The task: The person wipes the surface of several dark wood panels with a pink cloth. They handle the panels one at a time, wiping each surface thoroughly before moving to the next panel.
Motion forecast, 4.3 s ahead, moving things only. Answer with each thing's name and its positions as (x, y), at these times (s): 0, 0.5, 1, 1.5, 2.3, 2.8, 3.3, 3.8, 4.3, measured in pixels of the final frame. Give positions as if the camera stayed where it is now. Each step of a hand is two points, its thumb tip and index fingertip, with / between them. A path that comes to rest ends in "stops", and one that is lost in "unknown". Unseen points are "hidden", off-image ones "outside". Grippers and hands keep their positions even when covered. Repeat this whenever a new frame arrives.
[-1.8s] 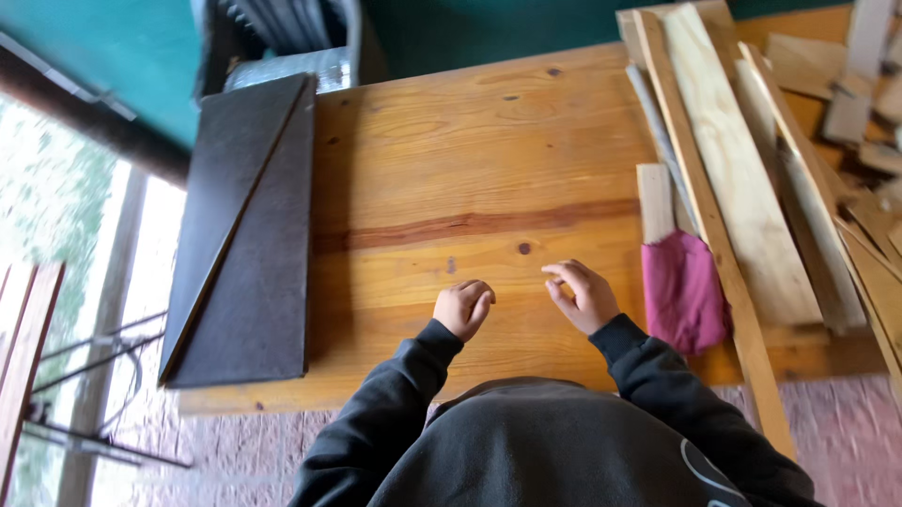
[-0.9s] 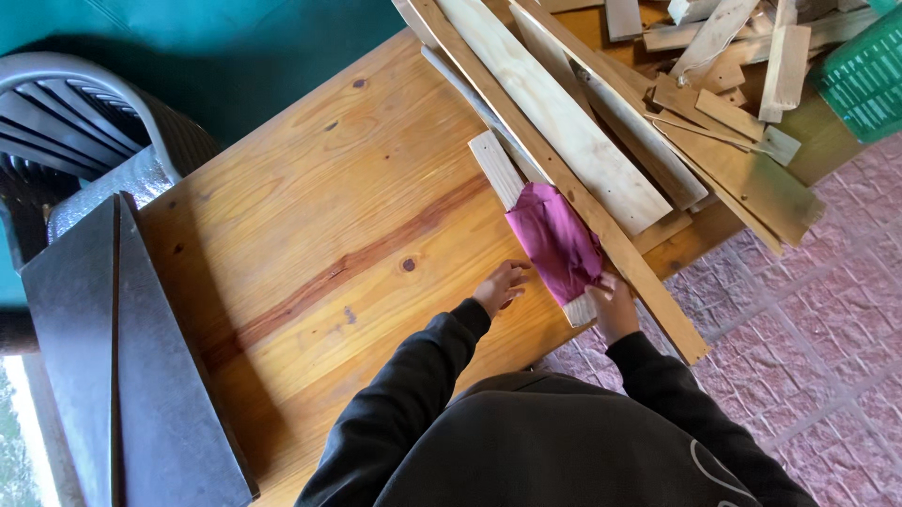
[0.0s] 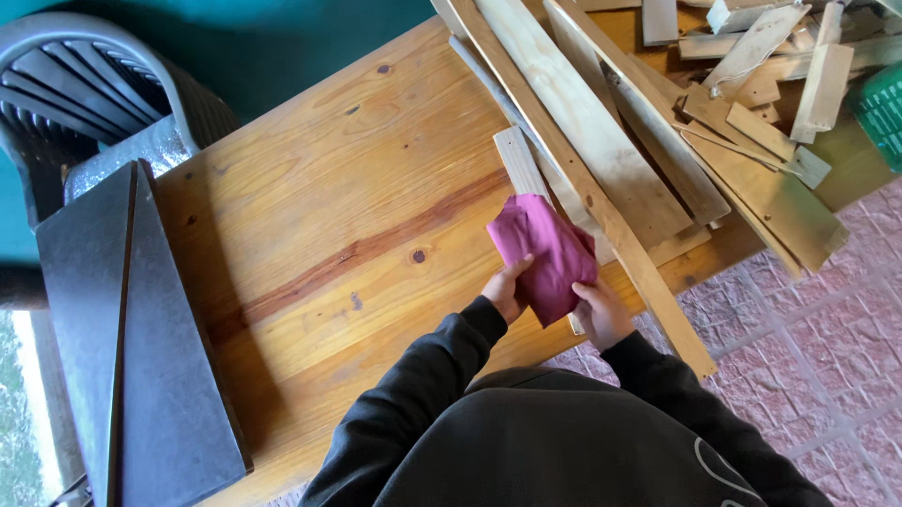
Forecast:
pink cloth: (544, 258) (544, 262) (494, 286) (383, 359) (237, 421) (200, 412) (171, 391) (164, 246) (106, 219)
left hand: (533, 255)/(535, 253) (537, 272)/(537, 263) (494, 285)/(487, 273) (384, 346)/(375, 341) (241, 404)/(244, 395) (208, 399)/(207, 393) (181, 381)/(182, 371) (165, 309)/(172, 299) (139, 271)/(140, 260)
right hand: (575, 281)/(575, 260) (577, 264)/(567, 246) (530, 286)/(515, 271) (407, 346)/(399, 334) (253, 421)/(256, 397) (229, 403)/(231, 379) (212, 392)/(217, 372) (183, 267)/(205, 242) (136, 253)/(116, 212)

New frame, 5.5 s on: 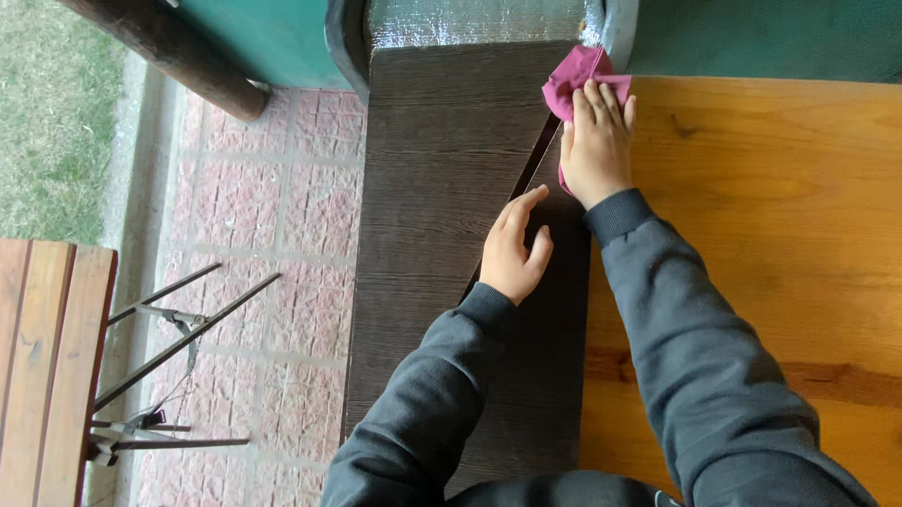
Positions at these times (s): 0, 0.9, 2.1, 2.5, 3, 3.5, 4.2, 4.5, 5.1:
pink cloth: (584, 99) (578, 115) (559, 137) (562, 143) (560, 163) (564, 160) (550, 195) (554, 182) (556, 189)
left hand: (543, 229)/(545, 188) (535, 225)/(544, 194) (530, 216)/(542, 188) (530, 217)/(541, 190) (521, 216)/(535, 194) (520, 218)/(534, 198) (518, 217)/(534, 202) (528, 221)/(546, 208) (512, 248)/(528, 237)
right hand: (568, 120)/(576, 90) (567, 145)/(570, 112) (554, 182)/(538, 150) (552, 181)/(541, 148) (548, 209)/(538, 176) (539, 211)/(538, 175) (529, 241)/(523, 206) (534, 225)/(529, 187) (539, 236)/(526, 206)

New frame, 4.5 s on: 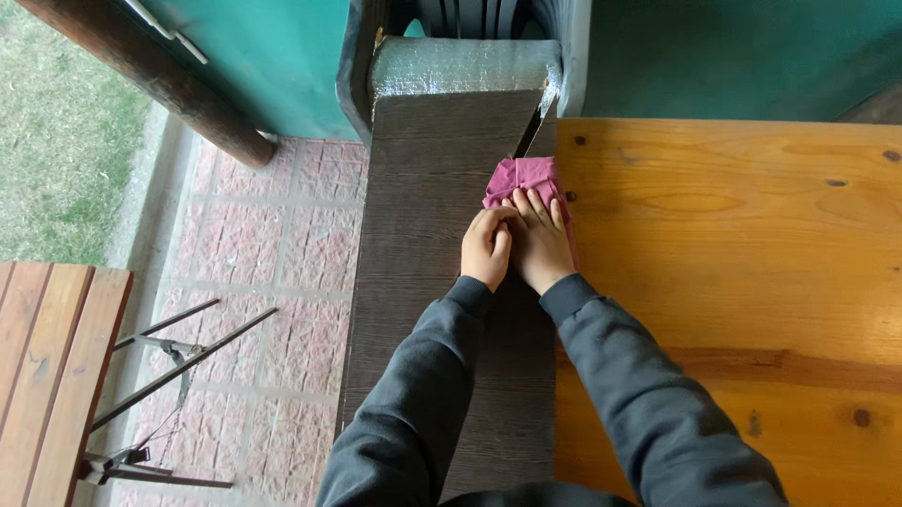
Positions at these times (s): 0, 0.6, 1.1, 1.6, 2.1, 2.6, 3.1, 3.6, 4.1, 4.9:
pink cloth: (526, 196) (528, 201) (532, 212) (525, 223) (514, 245) (514, 263) (513, 282) stops
left hand: (503, 223)/(517, 211) (490, 244)/(504, 235) (492, 286)/(507, 275) (480, 281)/(494, 270) (483, 291)/(494, 282) (474, 323)/(486, 308) (470, 325)/(484, 314) stops
right hand: (512, 232)/(505, 201) (516, 242)/(503, 216) (514, 249)/(501, 223) (508, 257)/(499, 229) (498, 282)/(485, 256) (491, 305)/(487, 271) (481, 318)/(481, 282) (488, 321)/(499, 283) (479, 324)/(496, 273) (483, 334)/(488, 284)

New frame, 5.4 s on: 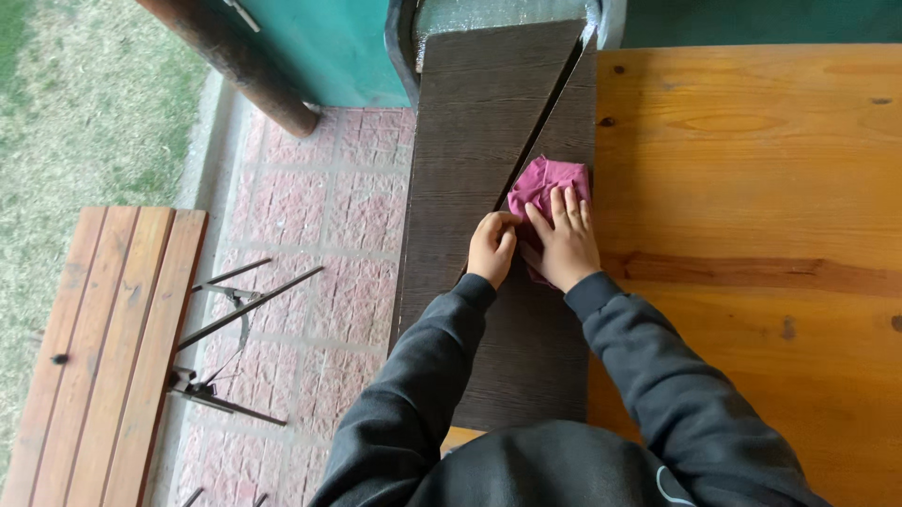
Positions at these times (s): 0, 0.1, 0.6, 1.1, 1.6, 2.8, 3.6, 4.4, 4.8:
pink cloth: (550, 201) (542, 217) (530, 228) (531, 233) (534, 247) (525, 254) (524, 277) (525, 290) (538, 296)
left hand: (509, 229)/(519, 221) (508, 231)/(516, 224) (497, 265)/(502, 252) (493, 273)/(502, 258) (489, 278)/(500, 264) (472, 302)/(487, 298) stops
right hand: (523, 255)/(525, 208) (519, 261)/(522, 216) (511, 273)/(506, 230) (518, 277)/(508, 237) (517, 289)/(507, 253) (499, 288)/(500, 252) (508, 323)/(495, 289) (506, 325)/(503, 290) (514, 326)/(517, 291)

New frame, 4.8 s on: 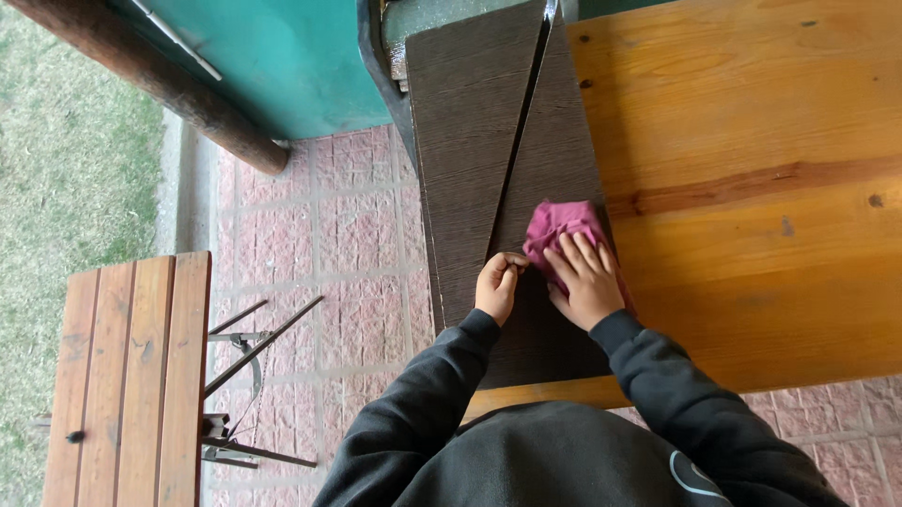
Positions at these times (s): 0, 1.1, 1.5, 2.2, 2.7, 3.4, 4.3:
pink cloth: (571, 246) (575, 270) (566, 268) (572, 283) (575, 302) (579, 291) (564, 299)
left hand: (513, 266)/(528, 263) (516, 268)/(529, 265) (512, 271)/(521, 264) (524, 289)/(526, 282) (526, 291)/(529, 282) (529, 304)/(533, 293) (527, 321)/(531, 308)
right hand: (554, 282)/(550, 246) (560, 310)/(547, 277) (551, 305)/(542, 272) (574, 324)/(553, 297) (577, 343)/(556, 311) (575, 336)/(558, 299) (571, 344)/(548, 313)

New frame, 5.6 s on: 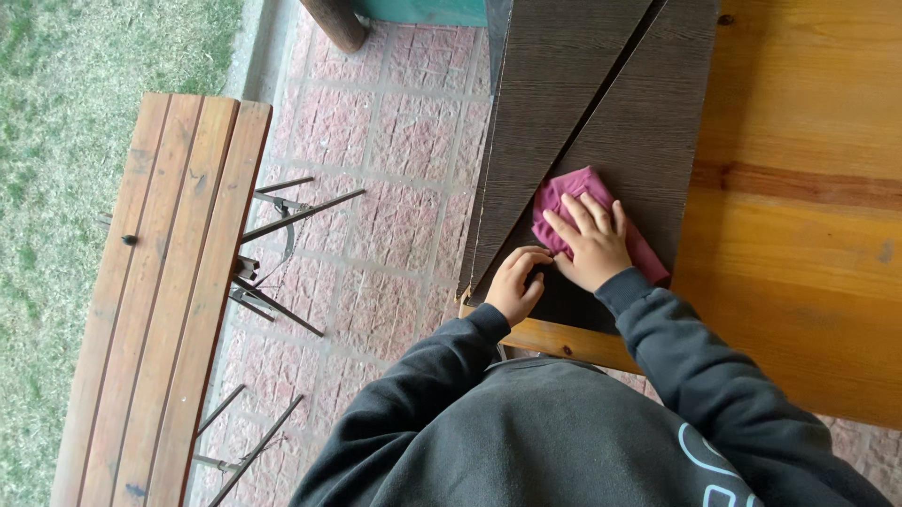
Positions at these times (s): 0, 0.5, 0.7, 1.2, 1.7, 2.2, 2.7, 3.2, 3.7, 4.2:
pink cloth: (591, 225) (578, 245) (587, 247) (588, 248) (564, 266) (552, 280) (551, 290) (589, 300) (566, 284) (584, 275)
left hand: (541, 275)/(549, 261) (533, 282)/(543, 271) (523, 292)/(536, 283) (518, 292)/(531, 288) (515, 303)/(527, 301) (509, 312)/(519, 310) (507, 315)/(518, 314) (532, 304)/(543, 290) (540, 274)/(544, 274) (558, 259)/(560, 257)
right hand: (565, 255)/(548, 210) (561, 282)/(538, 238) (562, 284)/(544, 238) (564, 284)/(544, 245) (541, 303)/(524, 267) (536, 315)/(513, 290) (541, 323)/(514, 308) (612, 287)/(607, 257) (625, 279)/(598, 261) (610, 295)/(611, 259)

